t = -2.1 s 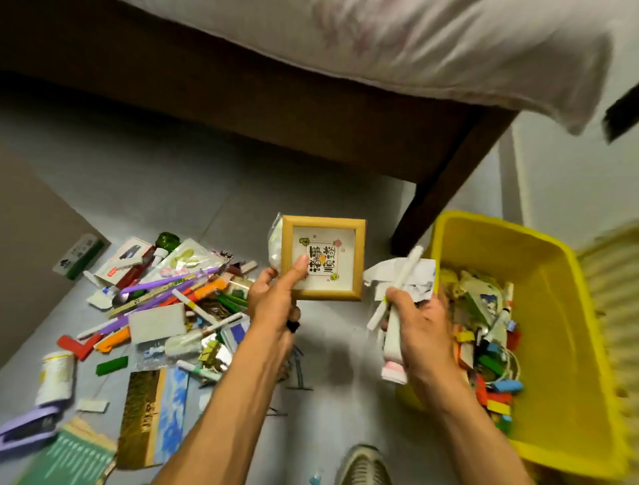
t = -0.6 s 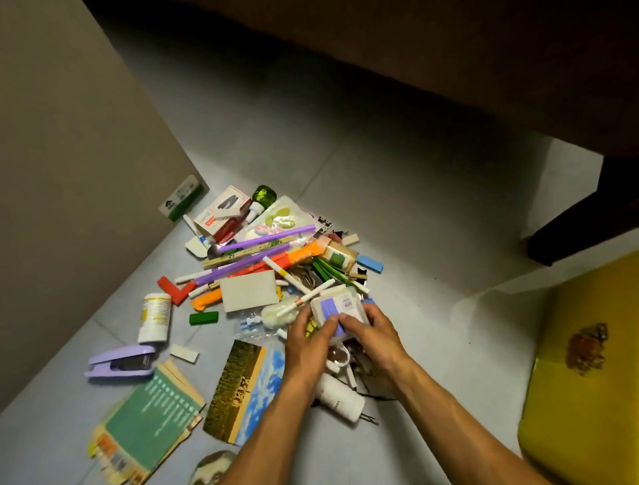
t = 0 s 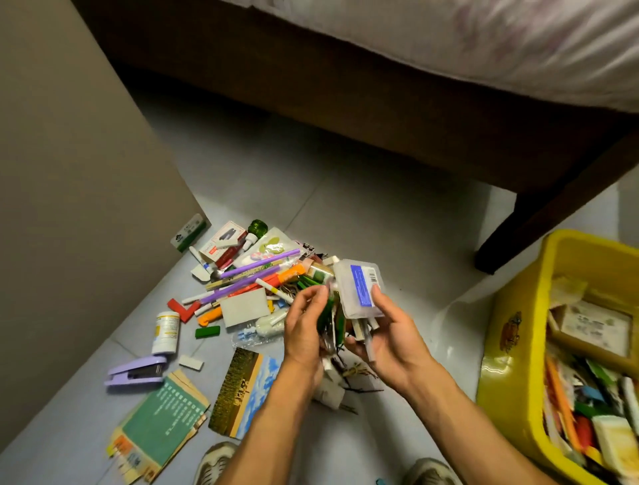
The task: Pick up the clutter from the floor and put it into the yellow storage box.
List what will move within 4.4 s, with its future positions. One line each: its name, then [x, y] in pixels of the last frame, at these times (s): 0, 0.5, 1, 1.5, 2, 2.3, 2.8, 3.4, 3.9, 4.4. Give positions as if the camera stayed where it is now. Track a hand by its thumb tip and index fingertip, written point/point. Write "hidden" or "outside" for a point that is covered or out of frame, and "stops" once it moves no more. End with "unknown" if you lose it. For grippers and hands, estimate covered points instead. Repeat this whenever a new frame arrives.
clear plastic box with blue and red labels: [359, 288] [532, 302] [582, 342] [628, 379] [628, 379] [628, 379] [628, 379] [628, 379] hidden hidden
handful of green pens and small items: [332, 318] [536, 349] hidden hidden hidden hidden hidden hidden hidden hidden
card with sky and field picture: [245, 393] [245, 393] [245, 393] [245, 393] [245, 393] [245, 393] [245, 393] [246, 385] [271, 398] [576, 342]
white bottle with grey print: [329, 393] [329, 393] [329, 393] [329, 393] [329, 393] [329, 393] [329, 393] [329, 393] [330, 382] outside
single black hairpin: hidden hidden hidden [509, 413] [439, 381] [414, 370] [441, 360] hidden hidden hidden
left hand: [328, 289]/[332, 290] [562, 318]/[586, 320] [597, 296]/[600, 310] [485, 278]/[514, 287] [358, 327]/[375, 335] [339, 334]/[356, 340] [330, 337]/[347, 343] [271, 408]/[266, 394] [258, 393]/[247, 393] [558, 329]/[541, 307]
right hand: [365, 291]/[345, 287] outside/[600, 324] outside [605, 389]/[586, 377] [434, 396]/[449, 369] [422, 375]/[422, 375] [436, 367]/[436, 373] [363, 406]/[357, 382] [326, 394]/[335, 367] outside

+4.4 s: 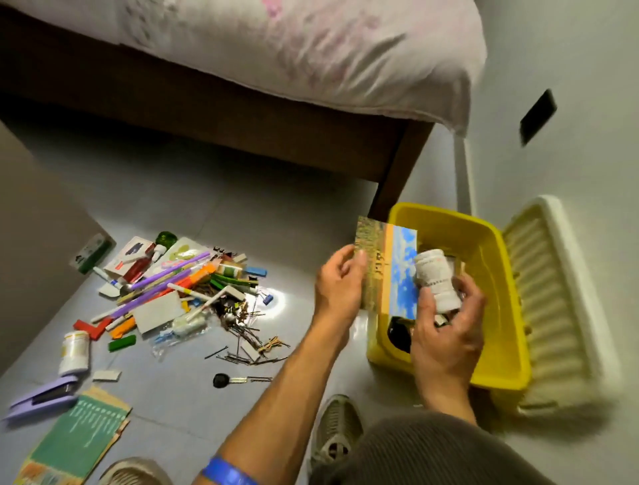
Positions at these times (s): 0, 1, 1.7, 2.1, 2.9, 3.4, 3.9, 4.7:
white bottle with grey print: [437, 280] hidden hidden hidden hidden [401, 309] stops
green and yellow paper booklets: [76, 438] [93, 431] [171, 382] [222, 347] [257, 321] [443, 277] [454, 293] [454, 293]
purple stapler: [43, 397] [43, 397] [43, 397] [63, 408] [145, 329] [392, 247] [407, 263] [407, 263]
teal binder clip: [300, 427] [300, 427] [300, 427] [300, 427] [300, 427] [300, 427] [300, 427] [259, 396]
left hand: [364, 257]/[361, 248] [58, 448]/[5, 464] [41, 421]/[27, 405] [72, 416]/[37, 414] [155, 331]/[151, 317] [385, 230]/[396, 251] [239, 397]/[241, 384] [225, 387]/[231, 377]
right hand: [426, 291]/[457, 274] [97, 421]/[113, 378] [157, 360]/[156, 346] [191, 330]/[178, 326] [243, 325]/[241, 314] [461, 282]/[470, 273] [296, 401]/[292, 393] [250, 389]/[247, 395]

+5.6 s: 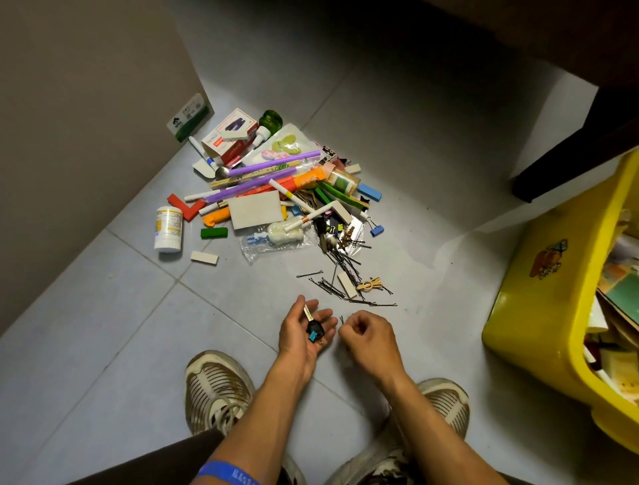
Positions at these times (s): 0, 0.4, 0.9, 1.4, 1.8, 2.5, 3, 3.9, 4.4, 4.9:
teal binder clip: [313, 336] [312, 335] [315, 326] [326, 325] [320, 327] [318, 319] [308, 312] [310, 310] [317, 310] [319, 308]
small white rectangular block: [347, 285] [347, 285] [347, 285] [347, 285] [346, 283] [307, 309] [295, 306] [296, 306] [306, 305] [307, 305]
knotted tan rubber band: [370, 285] [370, 285] [370, 285] [370, 285] [369, 284] [367, 283] [296, 301] [301, 291] [308, 292] [315, 295]
small bunch of black hairpins: [330, 289] [330, 289] [330, 289] [330, 289] [330, 289] [313, 300] [298, 293] [306, 311] [312, 315] [315, 311]
left hand: [307, 297]/[323, 305] [304, 295]/[323, 304] [308, 290]/[327, 299] [328, 307]/[328, 290] [312, 297]/[326, 293] [302, 279]/[322, 286] [288, 277]/[308, 281] [287, 278]/[306, 280] [299, 276]/[314, 281] [310, 284]/[316, 279]
right hand: [340, 326]/[340, 333] [357, 323]/[360, 329] [382, 308]/[378, 307] [340, 318]/[346, 323] [347, 293]/[353, 293] [366, 283]/[368, 287] [343, 279]/[351, 281] [340, 281]/[345, 282] [327, 286]/[330, 292] [387, 283]/[388, 288]

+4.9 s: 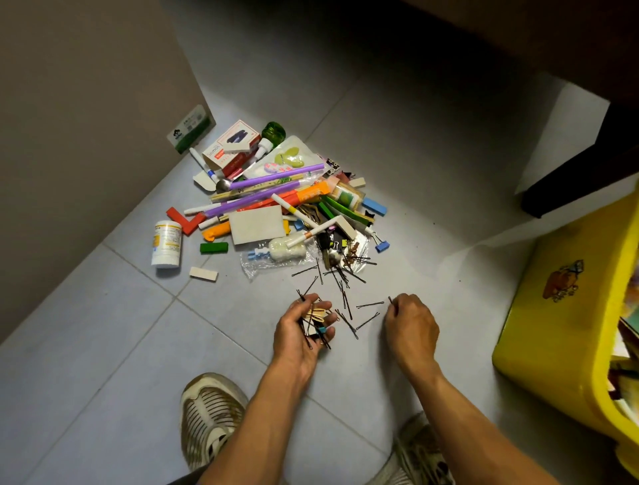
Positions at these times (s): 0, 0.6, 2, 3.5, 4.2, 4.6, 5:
teal binder clip: [321, 329] [313, 340] hidden hidden hidden hidden hidden
small white rectangular block: [310, 325] [299, 333] hidden hidden hidden hidden hidden
knotted tan rubber band: [318, 315] [304, 325] hidden hidden hidden hidden hidden
thick bunch of black hairpins: hidden hidden hidden [336, 277] [386, 311] [381, 322] [385, 314]
left hand: [312, 303]/[319, 298] [300, 312]/[309, 308] outside [314, 314]/[321, 299] [337, 307]/[334, 301] [327, 309]/[327, 305] [350, 314]/[349, 299]
right hand: [393, 303]/[393, 307] [339, 321]/[340, 318] outside [360, 325]/[357, 312] [379, 304]/[366, 300] [373, 315]/[362, 308] [383, 292]/[364, 294]

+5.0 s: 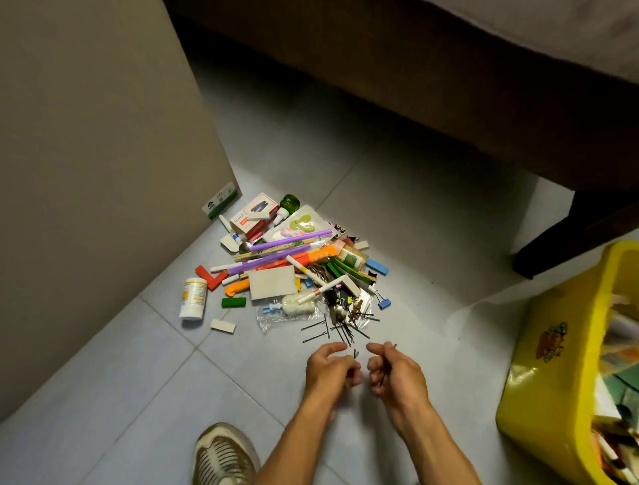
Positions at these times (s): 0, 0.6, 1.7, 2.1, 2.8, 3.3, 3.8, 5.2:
thick bunch of black hairpins: [386, 368] [356, 384] [302, 369] [309, 371] [316, 370] [307, 365] [313, 367] [294, 368]
left hand: [354, 367]/[353, 352] [331, 355]/[374, 368] [301, 351]/[313, 347] [306, 348]/[314, 346] [305, 334]/[322, 339] [298, 334]/[313, 339] [304, 337]/[317, 342] [286, 338]/[299, 340]
right hand: [383, 347]/[366, 349] [354, 364]/[339, 367] [342, 350]/[343, 357] [347, 355]/[349, 359] [332, 351]/[336, 359] [342, 329]/[356, 324] [356, 339]/[352, 333] [334, 341]/[338, 343]

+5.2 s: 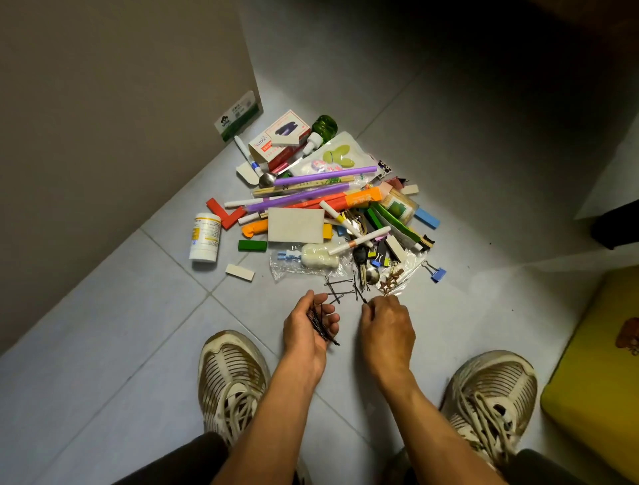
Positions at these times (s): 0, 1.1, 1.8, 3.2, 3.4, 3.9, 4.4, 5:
thick bunch of black hairpins: [321, 326] [306, 331] [320, 321] [324, 309] [324, 310] [330, 307] [573, 345] hidden
bunch of metal spoon, white markers and clips: [367, 254] [367, 254] [367, 254] [358, 239] [358, 247] [398, 268] outside outside
left hand: [315, 295]/[330, 298] [291, 303]/[313, 303] [298, 290]/[328, 296] [312, 272]/[334, 280] [311, 271]/[333, 280] [314, 270]/[338, 276] [583, 290]/[634, 313] outside
right hand: [369, 302]/[372, 303] [329, 298]/[332, 298] [356, 302]/[350, 314] [363, 253]/[371, 229] [362, 254]/[373, 234] [390, 247]/[392, 244] outside outside

